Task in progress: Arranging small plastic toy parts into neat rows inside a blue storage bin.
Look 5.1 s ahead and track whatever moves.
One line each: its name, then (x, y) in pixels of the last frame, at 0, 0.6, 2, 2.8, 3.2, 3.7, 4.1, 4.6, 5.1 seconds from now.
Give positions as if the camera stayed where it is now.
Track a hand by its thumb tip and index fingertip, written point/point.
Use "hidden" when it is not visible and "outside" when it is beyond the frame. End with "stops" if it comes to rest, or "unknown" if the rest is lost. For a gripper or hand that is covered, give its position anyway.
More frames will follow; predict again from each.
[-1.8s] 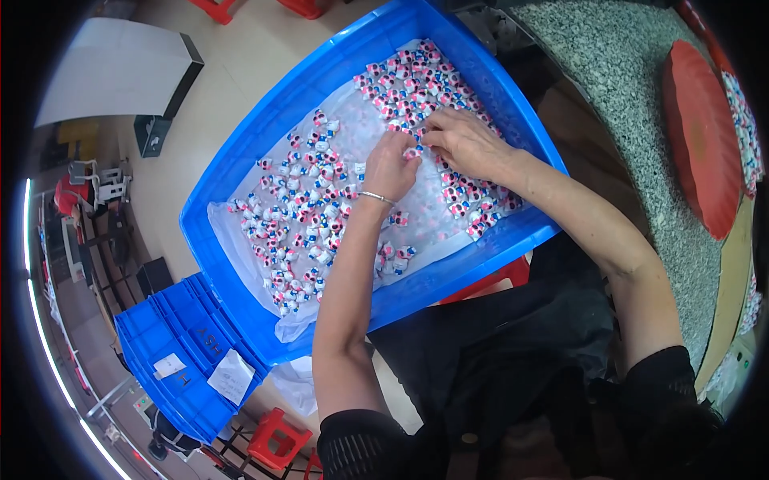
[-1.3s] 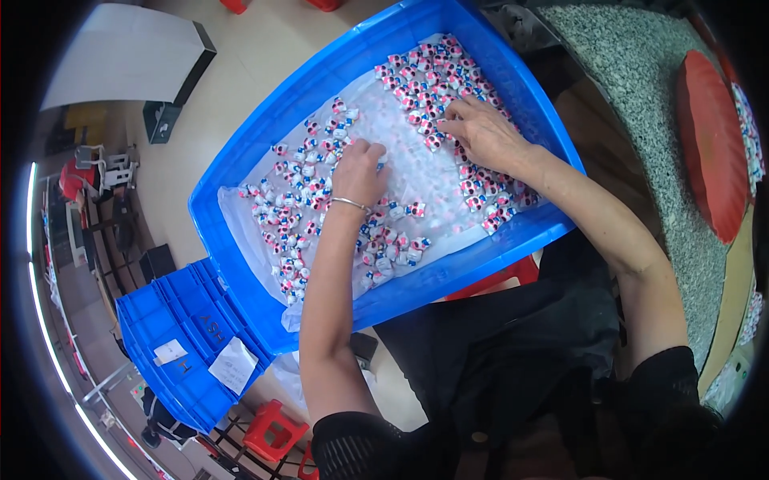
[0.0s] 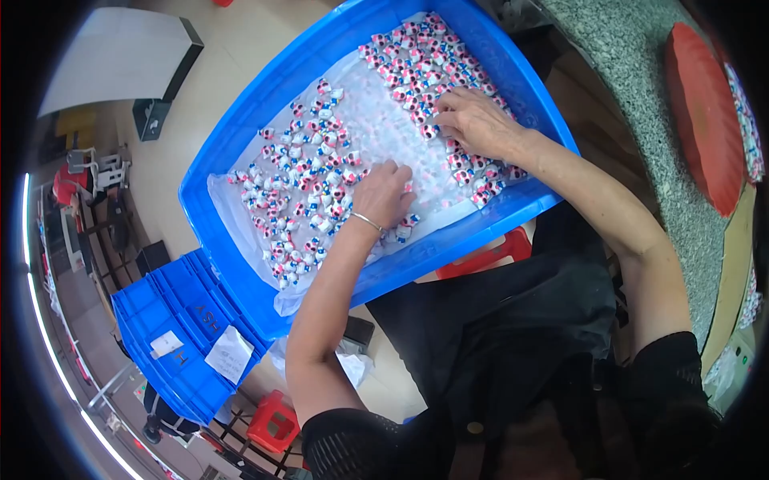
white, pink and blue toy figure: (408, 188) (433, 153) hidden hidden hidden hidden hidden hidden hidden
white, pink and blue toy figure: hidden hidden hidden (371, 172) (429, 181) (439, 169) (451, 172) hidden hidden
left hand: (408, 194)/(404, 181) (436, 161)/(437, 148) (440, 176)/(447, 158) (383, 178)/(382, 164) (432, 190)/(426, 176) (440, 178)/(430, 156) (443, 177)/(433, 152) (445, 179)/(435, 153) (399, 206)/(397, 192)
right hand: (446, 132)/(438, 125) (454, 150)/(447, 143) (464, 162)/(449, 157) (453, 179)/(447, 179) (444, 165)/(435, 165) (476, 193)/(470, 192) (489, 189)/(482, 188) (490, 158)/(476, 152) (469, 155)/(449, 152)

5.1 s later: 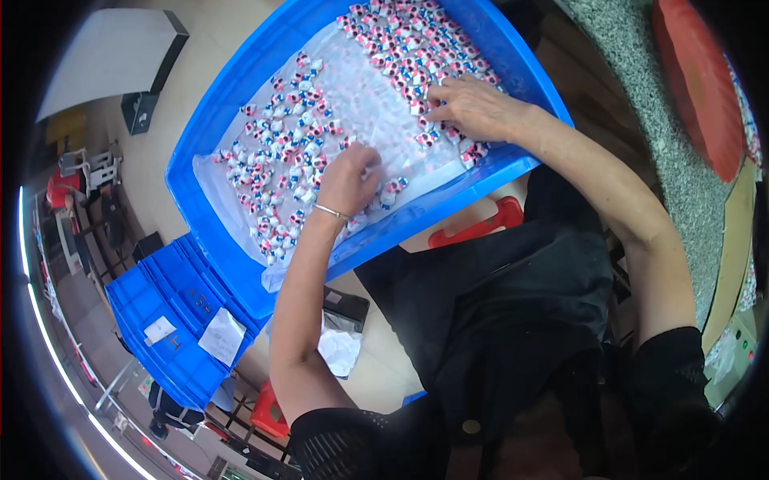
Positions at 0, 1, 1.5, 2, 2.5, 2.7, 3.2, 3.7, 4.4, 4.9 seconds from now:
white, pink and blue toy figure: (384, 202) (384, 202) (414, 187) (446, 172) (439, 168) stops
white, pink and blue toy figure: hidden hidden hidden hidden hidden (309, 136) (328, 86) (331, 32) (331, 39) (331, 39)
white, pink and blue toy figure: hidden hidden hidden hidden hidden hidden hidden hidden (317, 70) (322, 54)
left hand: (381, 176)/(378, 162) (397, 162)/(391, 149) (390, 200)/(400, 191) (437, 178)/(448, 165) (367, 146)/(367, 132) (325, 134)/(323, 127) (340, 96)/(337, 85) (330, 35)/(325, 46) (301, 61)/(294, 65) (329, 66)/(321, 53)
right hand: (450, 121)/(430, 119) (461, 123)/(444, 112) (464, 127)/(448, 116) (461, 128)/(445, 117) (435, 145)/(432, 145) (430, 154)/(433, 154) (415, 140)/(411, 139) (344, 45)/(337, 38) (351, 51)/(339, 40) (365, 51)/(352, 38)

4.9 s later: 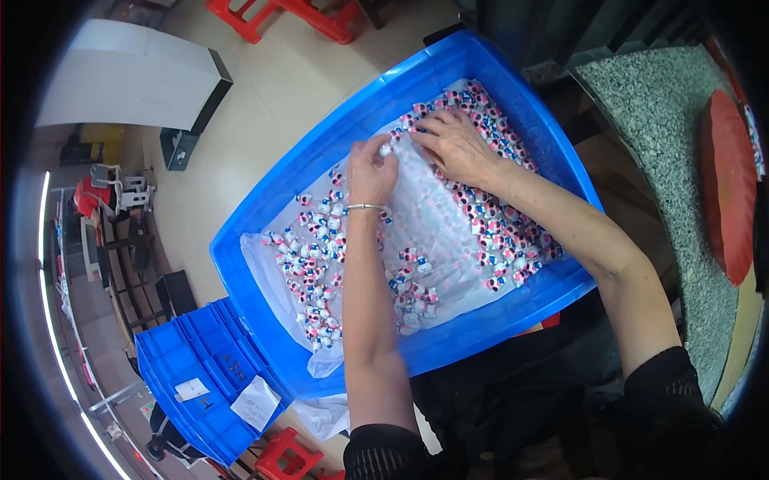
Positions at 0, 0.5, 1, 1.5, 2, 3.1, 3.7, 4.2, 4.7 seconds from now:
white, pink and blue toy figure: (386, 149) (403, 148) stops
white, pink and blue toy figure: hidden (365, 155) (372, 152) (393, 155) (416, 159) stops
white, pink and blue toy figure: hidden hidden hidden hidden (360, 174) (427, 171) stops
white, pink and blue toy figure: hidden hidden hidden hidden hidden hidden (375, 182) (429, 187) (437, 187)
left hand: (391, 160)/(384, 145) (409, 153)/(401, 146) (381, 157)/(371, 148) (396, 172)/(390, 160) (362, 176)/(354, 164) (369, 196)/(372, 180) (370, 206)/(374, 196) (433, 196)/(424, 181) (376, 188)/(371, 176)
right hand: (429, 151)/(417, 136) (428, 156)/(412, 143) (436, 153)/(428, 139) (443, 164)/(429, 150) (449, 165)/(437, 152) (456, 170)/(444, 155) (458, 181)/(445, 167) (454, 175)/(434, 165) (469, 183)/(446, 171)

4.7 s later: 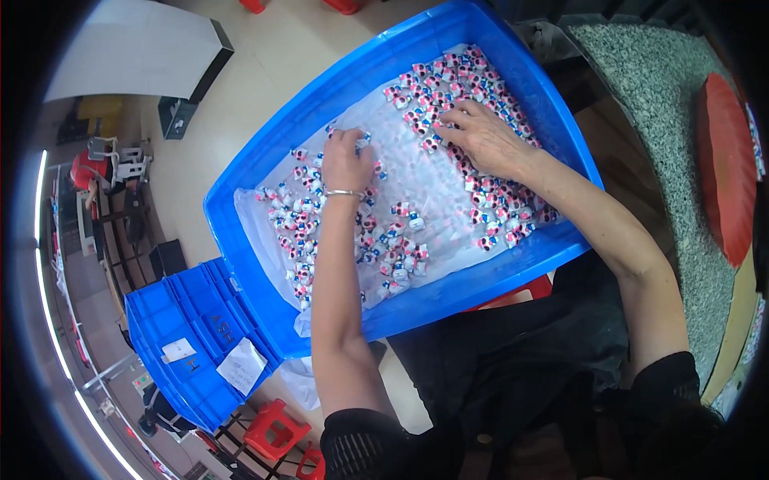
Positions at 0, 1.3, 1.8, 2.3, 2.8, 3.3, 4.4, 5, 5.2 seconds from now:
white, pink and blue toy figure: (363, 142) (436, 159) hidden hidden hidden hidden hidden hidden hidden
white, pink and blue toy figure: hidden (379, 175) (442, 171) (443, 174) hidden hidden hidden hidden hidden
white, pink and blue toy figure: hidden hidden hidden (400, 206) (447, 193) (452, 187) hidden hidden hidden
white, pink and blue toy figure: hidden hidden hidden hidden hidden (414, 221) (462, 197) stops
left hand: (369, 147)/(364, 135) (371, 174)/(377, 161) (446, 179)/(434, 167) (402, 211)/(396, 200) (443, 202)/(452, 184) (409, 224)/(406, 210) (456, 216)/(460, 199) (440, 204)/(445, 189) (418, 215)/(419, 207)
right hand: (462, 144)/(439, 131) (459, 152)/(448, 140) (468, 173)/(455, 164) (474, 176)/(463, 166) (476, 187)/(464, 176) (479, 183)/(468, 173) (485, 220)/(475, 220) (490, 218)/(469, 216) (492, 216)/(476, 214)

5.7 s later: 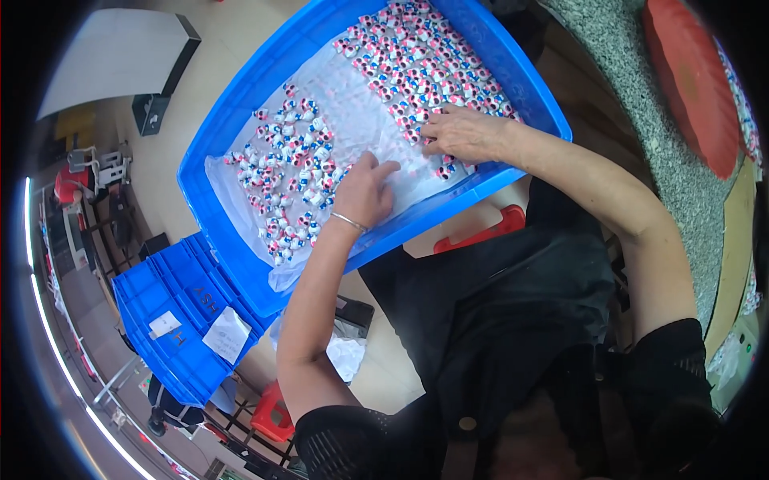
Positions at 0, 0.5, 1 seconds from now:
white, pink and blue toy figure: (399, 171) (420, 153) (421, 151)
left hand: (385, 189)/(391, 173) (421, 161)/(414, 150) (421, 156)/(410, 150)
right hand: (444, 149)/(427, 149) (448, 151)/(441, 152) (448, 152)/(446, 150)

